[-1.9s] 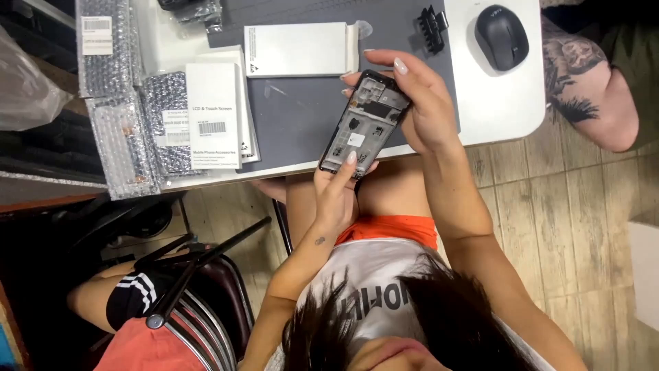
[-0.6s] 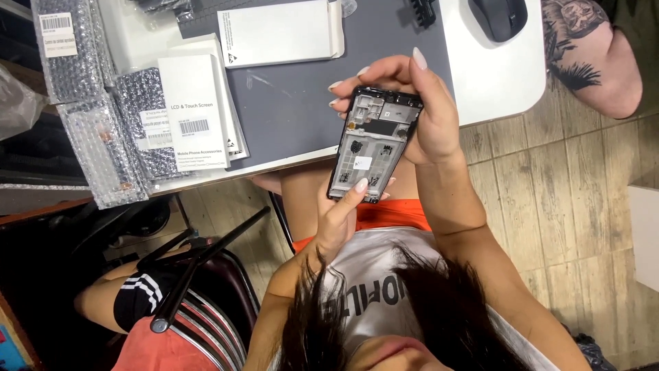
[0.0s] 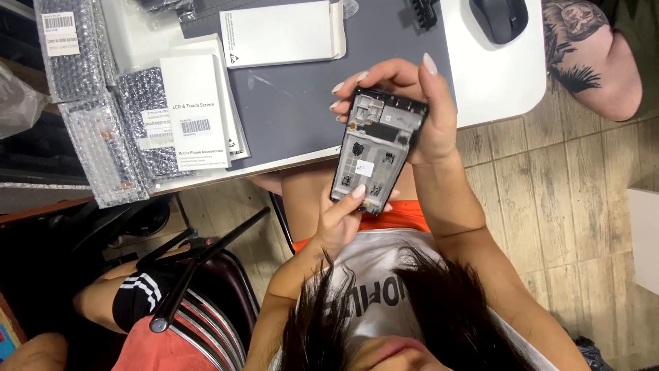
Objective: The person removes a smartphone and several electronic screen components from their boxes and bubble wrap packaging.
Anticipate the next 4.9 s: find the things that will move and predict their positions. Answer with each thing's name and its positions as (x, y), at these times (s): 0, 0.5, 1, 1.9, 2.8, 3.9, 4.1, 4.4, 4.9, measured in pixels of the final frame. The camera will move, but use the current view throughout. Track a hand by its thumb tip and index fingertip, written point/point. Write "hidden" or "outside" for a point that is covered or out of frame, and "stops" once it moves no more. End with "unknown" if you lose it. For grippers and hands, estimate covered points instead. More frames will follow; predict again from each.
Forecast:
black phone screen assembly: (378, 150) (350, 150) (342, 136) (358, 95) (377, 37) outside outside outside outside
white LCD box with barcode: (280, 35) (280, 35) (280, 35) (280, 35) (264, 37) (242, 8) (241, 13) (219, 11) (198, 23)
left hand: (363, 191)/(371, 172) (335, 162)/(383, 163) (320, 155)/(373, 148) (325, 119)/(351, 108) (326, 53)/outside (346, 35)/outside (346, 30)/outside (338, 23)/outside (331, 20)/outside
right hand: (423, 60)/(366, 84) (374, 63)/(361, 86) (346, 110)/(356, 90) (413, 61)/(372, 34) (414, 10)/outside outside outside outside outside

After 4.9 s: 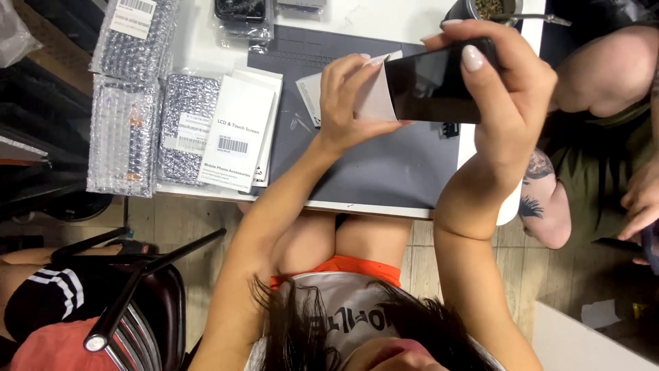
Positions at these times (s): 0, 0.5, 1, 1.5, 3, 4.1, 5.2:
black phone screen assembly: (441, 83) (476, 94) (491, 100) (504, 116) (541, 67) (504, 128) (430, 185)
white LCD box with barcode: (350, 95) (356, 96) (360, 95) (377, 102) (369, 96) (394, 111) (381, 124)
left hand: (414, 117)/(374, 66) (411, 126)/(372, 65) (410, 123)/(382, 67) (404, 134)/(380, 74) (378, 108)/(367, 96) (437, 147)/(416, 85) (380, 128)/(381, 120)
right hand: (468, 51)/(451, 29) (552, 63)/(548, 38) (573, 82)/(581, 60) (601, 106)/(611, 85) outside/(633, 42) (578, 134)/(582, 118) (430, 168)/(392, 137)

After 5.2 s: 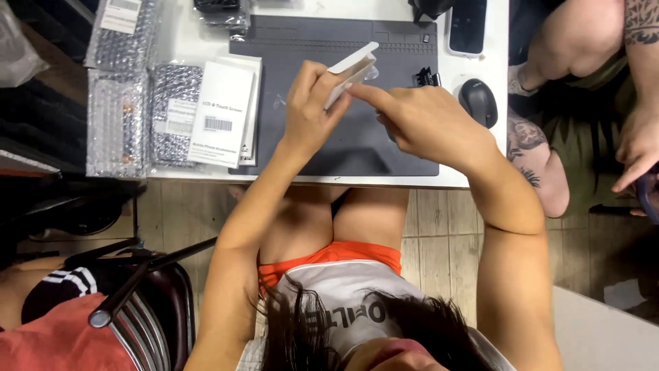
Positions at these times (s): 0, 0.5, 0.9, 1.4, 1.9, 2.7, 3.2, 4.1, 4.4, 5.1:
black phone screen assembly: (396, 134) (413, 131) (413, 131) (393, 147) (411, 125) (349, 120) hidden hidden hidden hidden
white LCD box with barcode: (345, 82) (343, 96) (344, 104) (343, 106) (351, 105) (344, 121) (344, 114) (342, 108) stops
left hand: (345, 86)/(343, 77) (352, 109)/(331, 108) (338, 116)/(316, 113) (325, 91)/(311, 117) (328, 94)/(310, 123) (322, 98)/(316, 124) (331, 108)/(309, 101) (327, 95)/(303, 86) (329, 96)/(324, 97) (341, 103)/(328, 97)
right hand: (395, 118)/(354, 89) (391, 108)/(362, 93) (405, 117)/(380, 86) (392, 145)/(371, 88) (433, 122)/(442, 97) (362, 106)/(351, 100) (374, 113)/(382, 106) (364, 83)/(367, 79) (362, 92)/(360, 93) (351, 101)/(354, 87)

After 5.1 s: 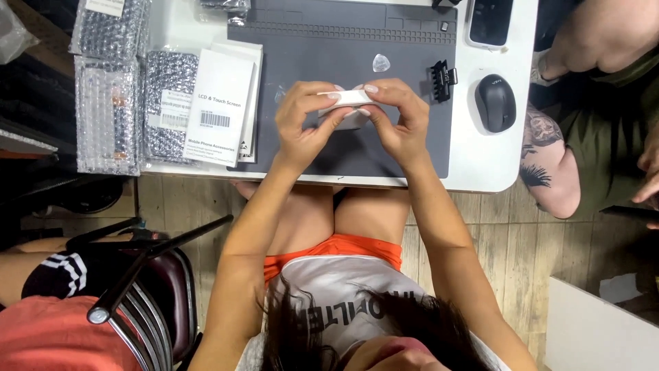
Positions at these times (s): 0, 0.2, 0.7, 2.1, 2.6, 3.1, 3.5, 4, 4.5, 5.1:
white LCD box with barcode: (348, 107) (345, 106) (332, 143) (213, 106) stops
plain white cardboard box: hidden hidden hidden hidden outside (361, 47) (360, 67) (359, 108) (359, 124) (352, 119)
left hand: (350, 106)/(337, 100) (349, 117)/(321, 76) (330, 171)/(333, 135) outside outside (348, 92)/(320, 49) (344, 114)/(315, 61) (360, 120)/(335, 80) (366, 135)/(336, 95) (357, 123)/(333, 95)
right hand: (361, 103)/(366, 89) (367, 97)/(372, 85) (366, 91)/(365, 79) (363, 70)/(359, 68) (364, 62)/(360, 64) (392, 46)/(389, 41) (401, 65)/(393, 49) (397, 104)/(397, 98) (418, 114)/(407, 108) (405, 130)/(398, 124)

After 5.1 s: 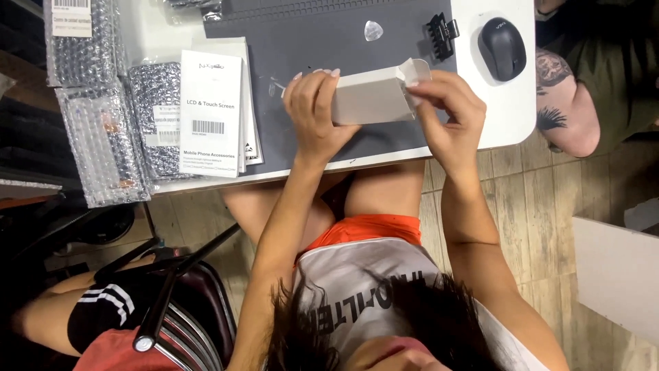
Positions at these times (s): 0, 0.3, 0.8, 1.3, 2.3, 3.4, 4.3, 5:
plain white cardboard box: (360, 98) (366, 104) (376, 108) (373, 93) (348, 31) (331, 43) stops
bubble wrap sleeve with label: hidden hidden hidden (424, 103) (452, 84) (376, 122) (387, 144) (353, 141)
cracked phone screen assembly: hidden hidden hidden (429, 104) (457, 84) (375, 124) (387, 145) (444, 117)
left hand: (363, 101)/(335, 76) (373, 106)/(356, 82) (372, 105)/(392, 88) (355, 87)/(389, 68) (343, 54)/(340, 1) (314, 102)/(316, 119) (340, 124)/(334, 143) (300, 134)/(297, 158)
right hand: (420, 98)/(412, 93) (416, 106)/(421, 102) (415, 112)/(423, 108) (448, 109)/(450, 105) (501, 113)/(503, 107) (422, 126)/(427, 120) (428, 134)/(434, 128) (486, 112)/(487, 109)

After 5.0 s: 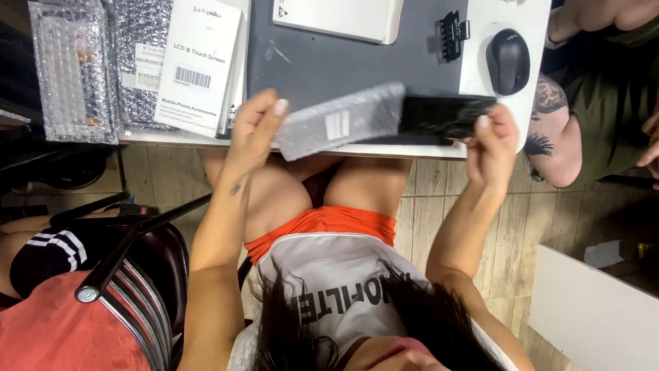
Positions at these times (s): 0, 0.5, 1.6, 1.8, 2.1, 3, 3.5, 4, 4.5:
bubble wrap sleeve with label: (340, 122) (343, 51) stops
cracked phone screen assembly: (437, 117) (470, 88) (382, 113) (383, 95) (384, 84) (367, 101) (353, 110) (328, 110) (311, 111)
left hand: (286, 102)/(278, 127) (296, 15)/(276, 40) (370, 141)/(366, 86) (374, 126)/(356, 80) (380, 129)/(355, 75) (337, 120)/(368, 129) (356, 117)/(354, 99) (314, 97)/(310, 89) (286, 67)/(280, 58)
right hand: (478, 119)/(480, 117) (511, 118)/(508, 123) (434, 105)/(431, 107) (416, 112)/(425, 87) (392, 109)/(396, 79) (379, 95)/(382, 84) (368, 102)/(365, 102) (353, 117)/(357, 110) (349, 139)/(333, 135)

